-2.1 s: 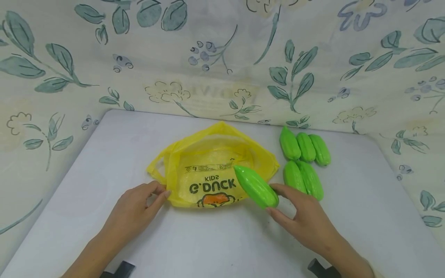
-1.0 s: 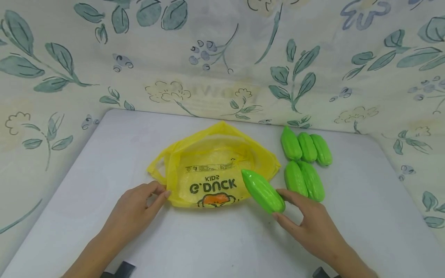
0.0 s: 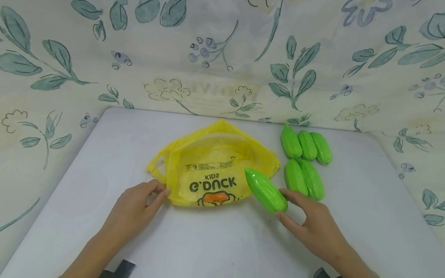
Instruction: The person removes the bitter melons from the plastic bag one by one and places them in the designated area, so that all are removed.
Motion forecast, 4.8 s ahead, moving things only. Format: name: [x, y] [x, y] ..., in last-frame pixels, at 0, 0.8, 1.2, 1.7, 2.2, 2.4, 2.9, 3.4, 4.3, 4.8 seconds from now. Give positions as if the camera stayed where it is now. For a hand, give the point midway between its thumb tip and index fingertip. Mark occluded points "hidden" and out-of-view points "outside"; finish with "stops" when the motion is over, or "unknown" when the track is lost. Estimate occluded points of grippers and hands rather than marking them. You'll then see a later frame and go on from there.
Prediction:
green toy bitter melon: [266, 192] [272, 191] [276, 192] [279, 192] [282, 191] [284, 191] [285, 191] [288, 191] [293, 189] [297, 187]
right hand: [265, 201] [271, 201] [274, 201] [277, 201] [280, 201] [281, 201] [282, 202] [285, 202] [291, 201] [294, 199]

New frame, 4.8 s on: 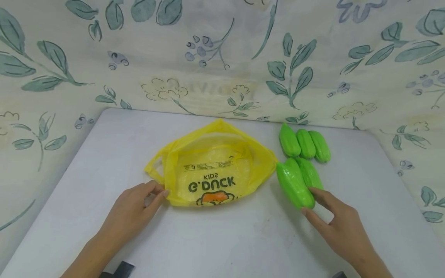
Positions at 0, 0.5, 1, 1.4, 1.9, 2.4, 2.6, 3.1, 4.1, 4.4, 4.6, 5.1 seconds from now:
green toy bitter melon: [296, 186] [298, 185] [301, 184] [301, 184] [303, 184] [305, 183] [307, 183] [310, 182] [315, 181] [317, 179] [319, 178] [326, 177]
right hand: [293, 198] [295, 197] [297, 196] [299, 196] [299, 196] [302, 194] [302, 194] [305, 194] [310, 192] [313, 190] [315, 188] [320, 186]

